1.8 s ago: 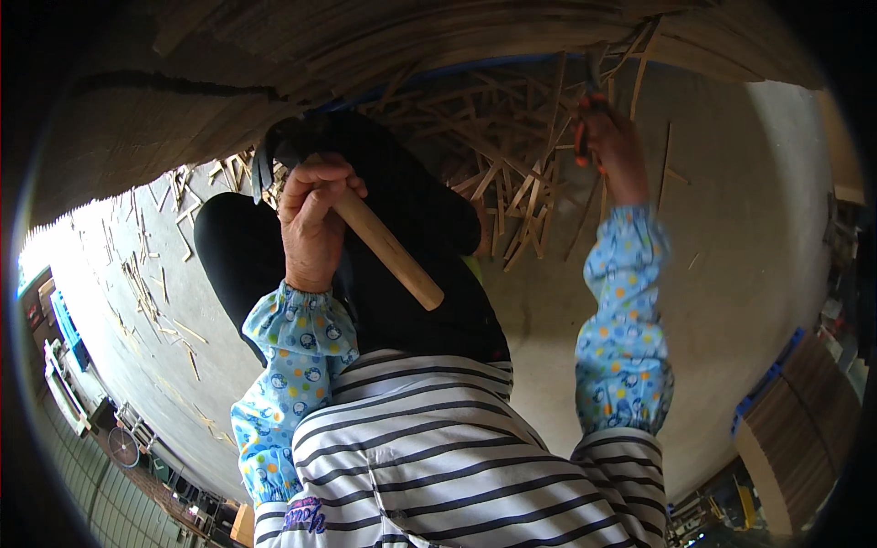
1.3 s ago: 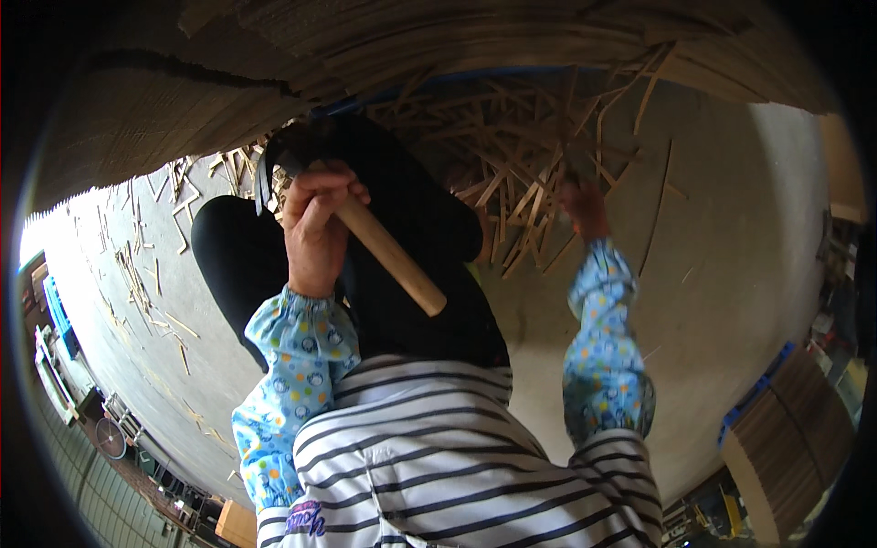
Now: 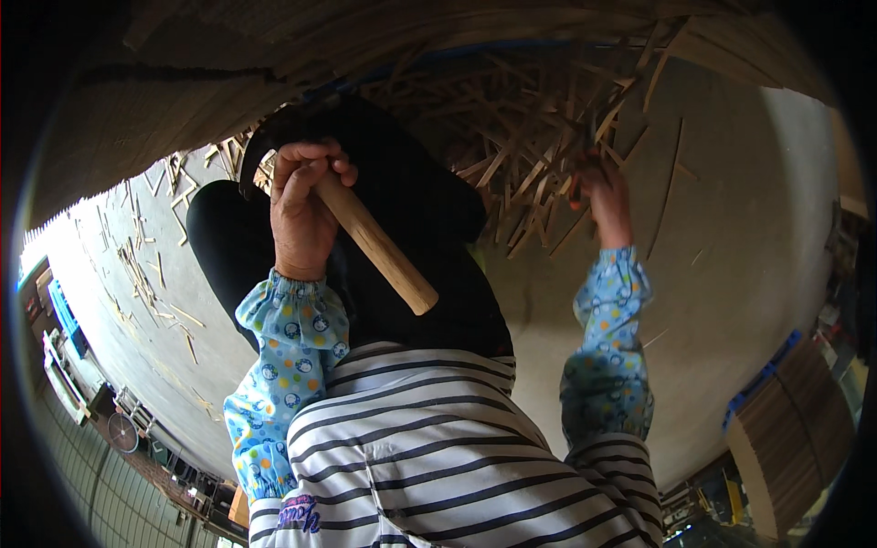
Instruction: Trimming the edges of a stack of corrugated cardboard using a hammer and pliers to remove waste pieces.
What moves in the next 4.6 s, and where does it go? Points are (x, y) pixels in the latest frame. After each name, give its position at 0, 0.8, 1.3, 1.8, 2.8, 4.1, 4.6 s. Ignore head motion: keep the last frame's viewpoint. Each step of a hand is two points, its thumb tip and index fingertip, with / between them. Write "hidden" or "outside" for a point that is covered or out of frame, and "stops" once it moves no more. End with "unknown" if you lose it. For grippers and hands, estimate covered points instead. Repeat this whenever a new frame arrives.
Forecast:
orange-handled pliers: (584, 164) (596, 199) (580, 83) (573, 97) (598, 190) (583, 202) (562, 85)
right hand: (588, 164)/(576, 159) (596, 189)/(593, 187) (584, 88)/(574, 89) (574, 88)/(569, 91) (594, 189)/(588, 187) (591, 194)/(581, 191) (550, 76)/(552, 83)

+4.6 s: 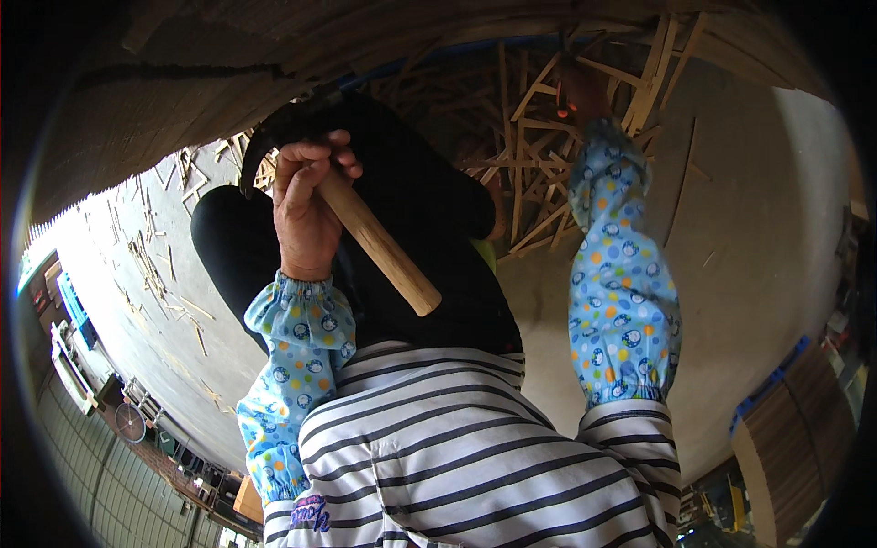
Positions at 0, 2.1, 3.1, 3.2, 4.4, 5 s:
orange-handled pliers: (565, 77) (549, 172) (610, 149) (608, 150) (583, 147) (537, 74)
right hand: (552, 68)/(555, 76) (541, 163)/(546, 155) (599, 142)/(602, 139) (597, 146)/(600, 143) (578, 130)/(573, 136) (531, 57)/(526, 64)

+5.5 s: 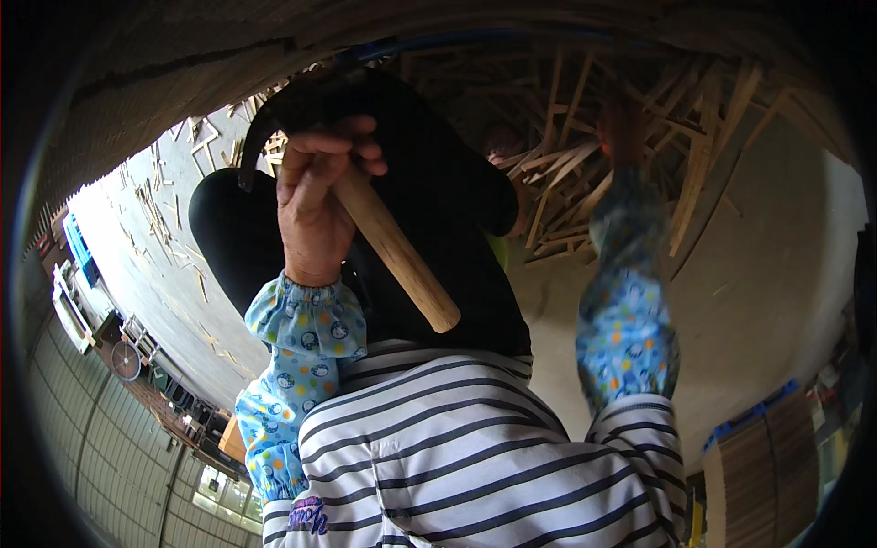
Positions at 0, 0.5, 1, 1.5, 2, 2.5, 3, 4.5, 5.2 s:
claw hammer with wooden handle: (351, 189) (363, 191) (376, 193) (352, 206) (338, 205) (295, 231) (285, 237) (307, 213) (305, 216)
orange-handled pliers: (608, 110) (618, 119) (608, 79) (571, 165) (528, 81) (517, 163) (501, 64) (573, 70) (432, 65)
right hand: (598, 103)/(603, 103) (620, 111)/(608, 111) (609, 68)/(603, 68) (564, 170)/(567, 157) (519, 65)/(515, 81) (508, 172)/(517, 175) (490, 61)/(492, 73) (566, 57)/(561, 63) (420, 62)/(421, 66)

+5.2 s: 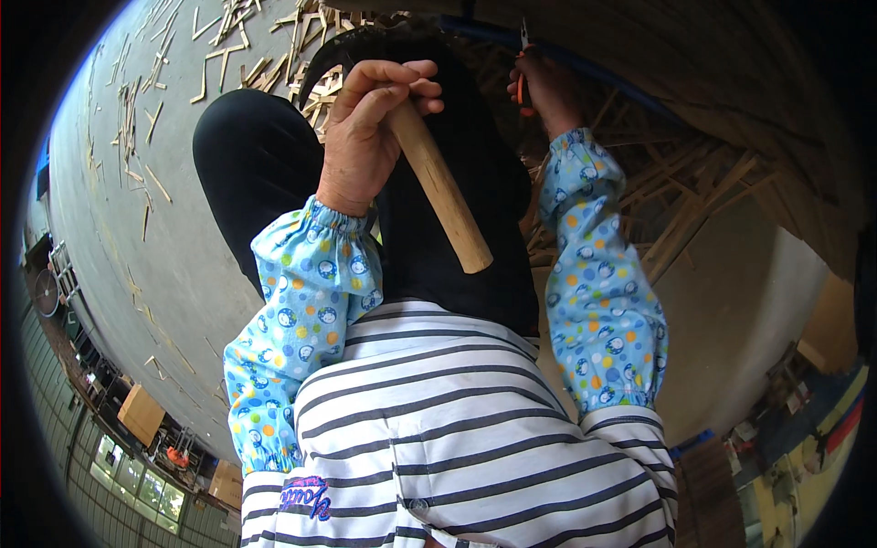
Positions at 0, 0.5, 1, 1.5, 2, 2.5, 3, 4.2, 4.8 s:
claw hammer with wooden handle: (406, 126) (412, 123) (418, 121) (415, 123) (417, 120) (419, 118) (441, 120) (438, 117) (433, 117)
orange-handled pliers: (525, 64) (573, 88) (611, 136) (631, 140) (626, 139) (628, 157) (690, 121) (589, 185) (727, 116)
right hand: (522, 57)/(509, 61) (562, 92)/(554, 90) (608, 130)/(595, 137) (626, 141)/(618, 139) (623, 141)/(613, 136) (621, 158)/(607, 162) (690, 123)/(679, 114) (584, 197)/(577, 198) (729, 124)/(710, 107)

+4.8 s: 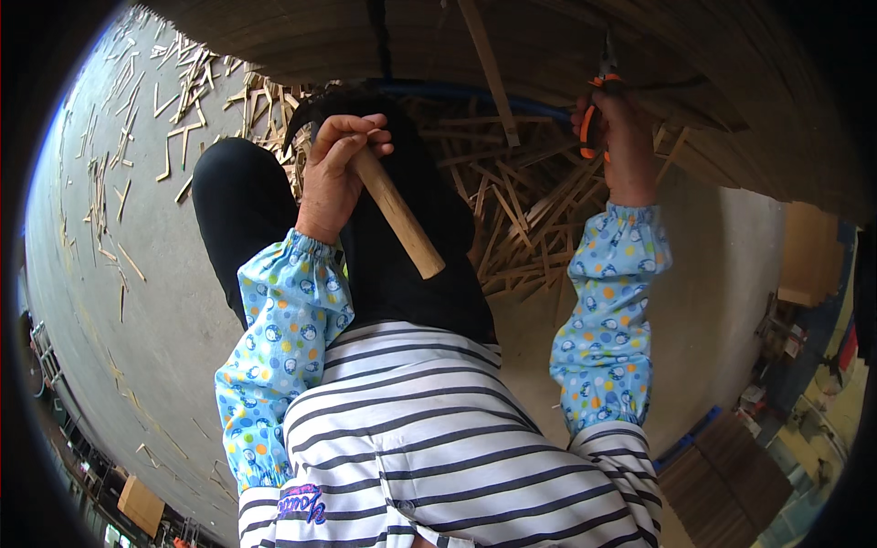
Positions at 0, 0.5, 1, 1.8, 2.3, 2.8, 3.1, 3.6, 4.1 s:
claw hammer with wooden handle: (364, 164) (370, 163) (370, 167) (377, 163) (376, 163) (376, 161) (383, 173) (391, 171) (409, 182)
orange-handled pliers: (603, 93) (515, 140) (520, 101) (471, 62) (463, 72) (492, 81) (658, 146) (689, 125) (603, 247)
left hand: (357, 133)/(367, 125) (365, 133)/(375, 124) (368, 136)/(379, 125) (374, 134)/(386, 114) (375, 135)/(388, 116) (375, 131)/(386, 112) (380, 140)/(393, 121) (392, 136)/(409, 121) (414, 147)/(433, 135)
right hand: (605, 99)/(588, 92) (517, 151)/(498, 140) (523, 103)/(509, 99) (473, 65)/(456, 63) (460, 78)/(451, 78) (488, 83)/(477, 82) (655, 145)/(641, 140) (694, 117)/(675, 115) (604, 249)/(595, 243)

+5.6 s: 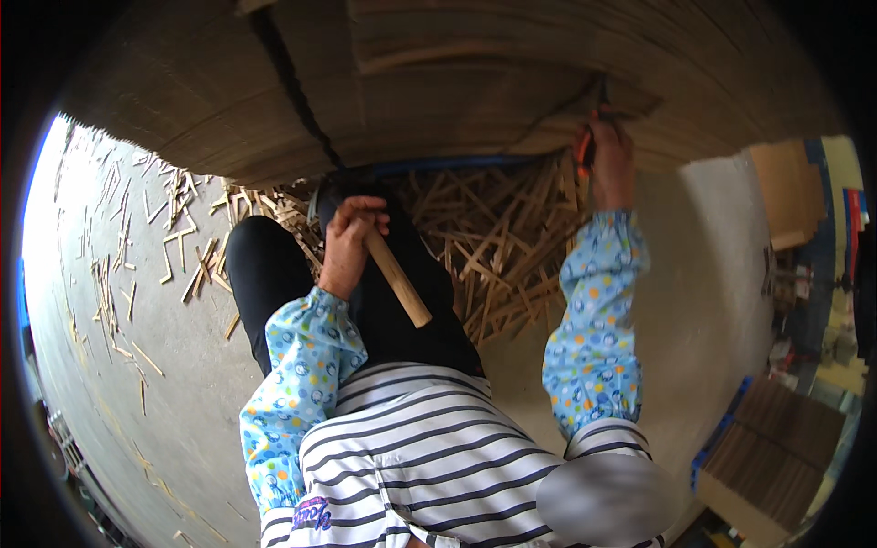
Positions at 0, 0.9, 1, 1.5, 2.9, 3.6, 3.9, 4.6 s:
orange-handled pliers: (595, 123) (621, 126) (612, 113) (600, 177) (640, 130) (552, 244) (639, 120) (569, 250)
right hand: (596, 121)/(585, 123) (620, 124)/(607, 125) (610, 126)/(595, 129) (600, 184)/(587, 178) (643, 130)/(630, 131) (562, 244)/(542, 241) (639, 125)/(628, 122) (567, 261)/(559, 260)

